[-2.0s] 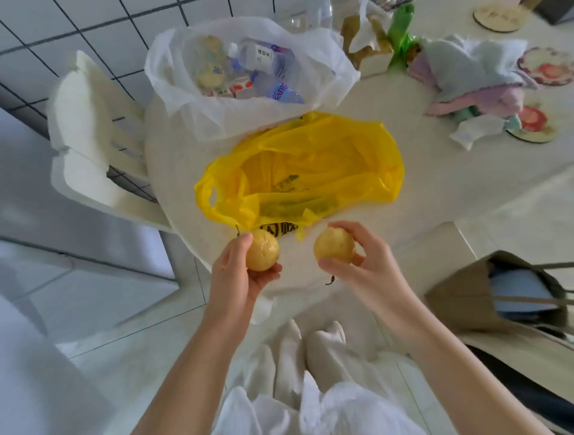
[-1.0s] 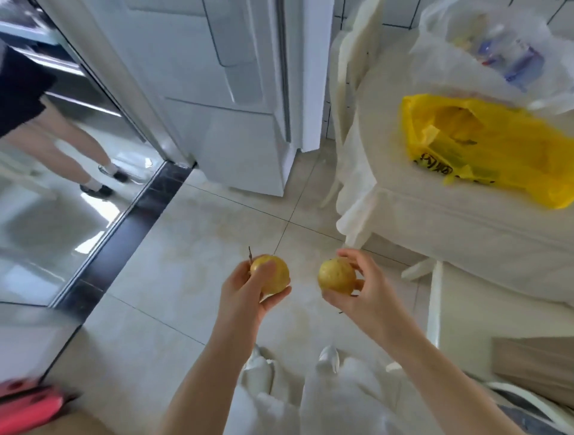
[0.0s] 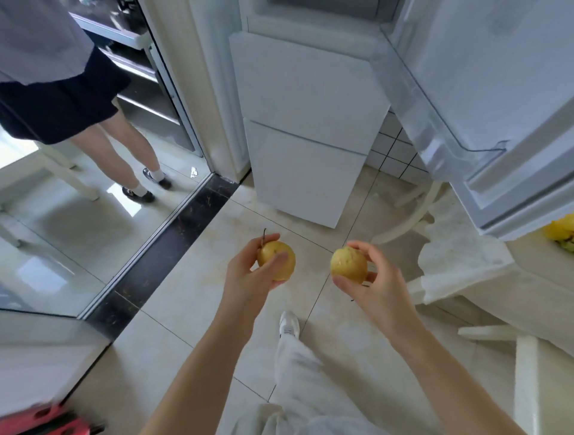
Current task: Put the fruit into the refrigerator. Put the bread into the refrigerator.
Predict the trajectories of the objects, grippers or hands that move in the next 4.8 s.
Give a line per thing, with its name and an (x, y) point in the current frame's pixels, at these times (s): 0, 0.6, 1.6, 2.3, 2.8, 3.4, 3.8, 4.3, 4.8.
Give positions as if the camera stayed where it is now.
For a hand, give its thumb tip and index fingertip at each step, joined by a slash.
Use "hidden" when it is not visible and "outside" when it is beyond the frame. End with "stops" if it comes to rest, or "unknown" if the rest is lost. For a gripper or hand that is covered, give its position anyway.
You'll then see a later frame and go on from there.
yellow pear: (276, 260) (329, 46) (413, 18) (401, 34) (405, 24) (411, 10) hidden hidden hidden
yellow pear: (349, 265) (383, 70) (428, 59) (407, 78) (407, 78) (407, 78) (407, 78) hidden hidden
left hand: (285, 254)/(282, 236) (341, 52)/(341, 35) (410, 55)/(430, 40) (403, 54)/(424, 57) (431, 28)/(451, 25) (428, 114)/(443, 115) (420, 308)/(436, 316) (502, 380)/(517, 387) outside
right hand: (330, 277)/(344, 244) (363, 87)/(386, 41) (415, 50)/(439, 42) (409, 52)/(429, 51) (427, 54)/(436, 47) (434, 157)/(452, 156) (438, 358)/(452, 351) outside/(546, 426) outside

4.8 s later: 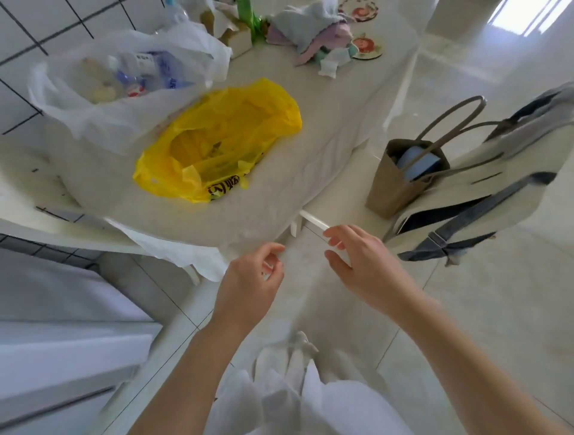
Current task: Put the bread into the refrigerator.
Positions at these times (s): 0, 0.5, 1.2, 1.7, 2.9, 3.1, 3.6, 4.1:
left hand: (279, 261)/(285, 248) (257, 173)/(255, 165) (194, 113)/(189, 105) (147, 72)/(142, 69) (129, 75)/(111, 61) (121, 81)/(101, 72) (127, 87)/(80, 81) (117, 84)/(76, 72)
right hand: (326, 249)/(323, 232) (296, 149)/(288, 139) (229, 86)/(221, 82) (185, 56)/(179, 53) (138, 54)/(134, 49) (131, 67)/(124, 55) (102, 68)/(97, 64) (90, 70)/(97, 68)

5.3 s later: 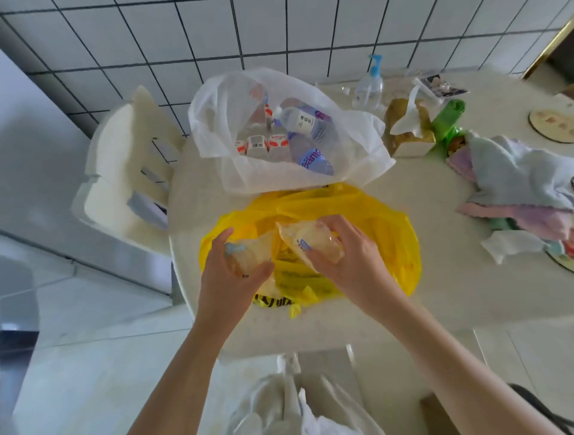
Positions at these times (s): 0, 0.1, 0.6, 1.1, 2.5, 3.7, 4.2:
bread bun in clear wrapper: (248, 254) (251, 284) outside outside outside hidden hidden
bread bun in clear wrapper: (311, 242) (316, 277) outside outside outside hidden hidden
left hand: (275, 262)/(235, 228) (279, 297)/(236, 257) outside outside outside unknown
right hand: (306, 252)/(314, 224) (309, 290)/(316, 259) outside outside outside unknown

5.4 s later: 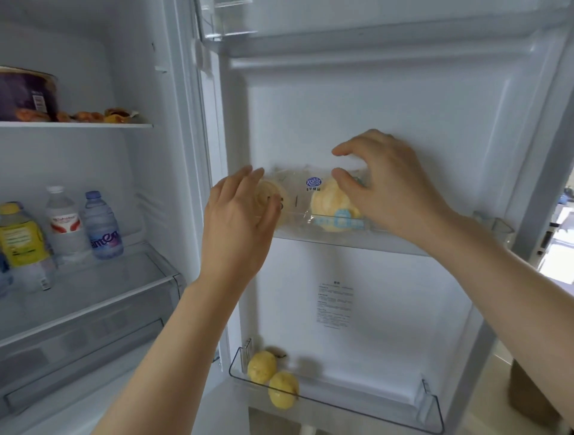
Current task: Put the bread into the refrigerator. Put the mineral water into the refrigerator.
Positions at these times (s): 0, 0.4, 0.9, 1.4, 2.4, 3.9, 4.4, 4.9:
left hand: (275, 195)/(263, 170) (317, 247)/(315, 214) outside outside (472, 334)/(472, 331) (357, 261)/(351, 265) (357, 268)/(340, 270) (360, 270)/(342, 274)
right hand: (335, 168)/(334, 151) (376, 221)/(366, 202) outside outside (503, 326)/(493, 319) (359, 248)/(353, 244) (347, 262)/(340, 255) (348, 262)/(341, 255)

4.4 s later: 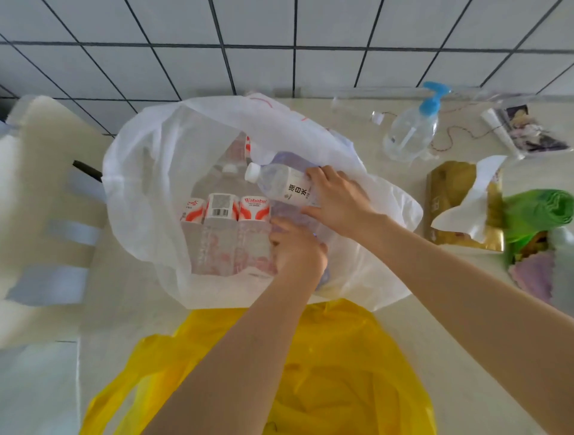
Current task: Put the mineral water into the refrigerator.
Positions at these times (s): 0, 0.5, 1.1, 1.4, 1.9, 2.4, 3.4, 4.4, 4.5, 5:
blue-capped Ganten water bottle: (309, 251) (307, 252) (248, 253) outside outside hidden hidden hidden hidden hidden
white-capped water bottle with white label: (292, 187) (297, 188) (326, 194) outside outside hidden hidden hidden hidden hidden
left hand: (322, 236)/(275, 214) (321, 246)/(279, 224) (270, 272)/(268, 238) outside/(178, 417) outside unknown
right hand: (302, 210)/(311, 176) (306, 211)/(315, 178) (302, 243)/(332, 191) outside/(313, 378) outside unknown

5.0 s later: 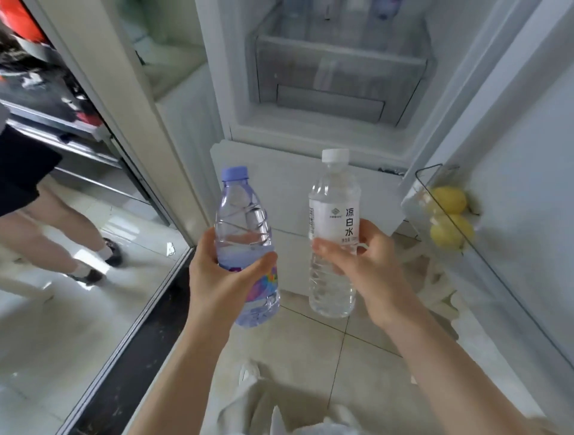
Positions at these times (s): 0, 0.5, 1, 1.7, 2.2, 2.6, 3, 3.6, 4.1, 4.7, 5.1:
blue-capped Ganten water bottle: (246, 248) (250, 72) outside outside outside outside outside outside outside outside outside
white-capped water bottle with white label: (334, 234) (326, 70) outside outside outside outside outside outside stops
left hand: (271, 261)/(245, 236) (274, 93)/(251, 60) outside outside outside outside outside outside outside (340, 15)/outside (327, 13)/outside
right hand: (312, 241)/(327, 225) (308, 85)/(327, 74) outside outside outside outside outside outside outside (379, 18)/(397, 4) (379, 24)/(392, 12)

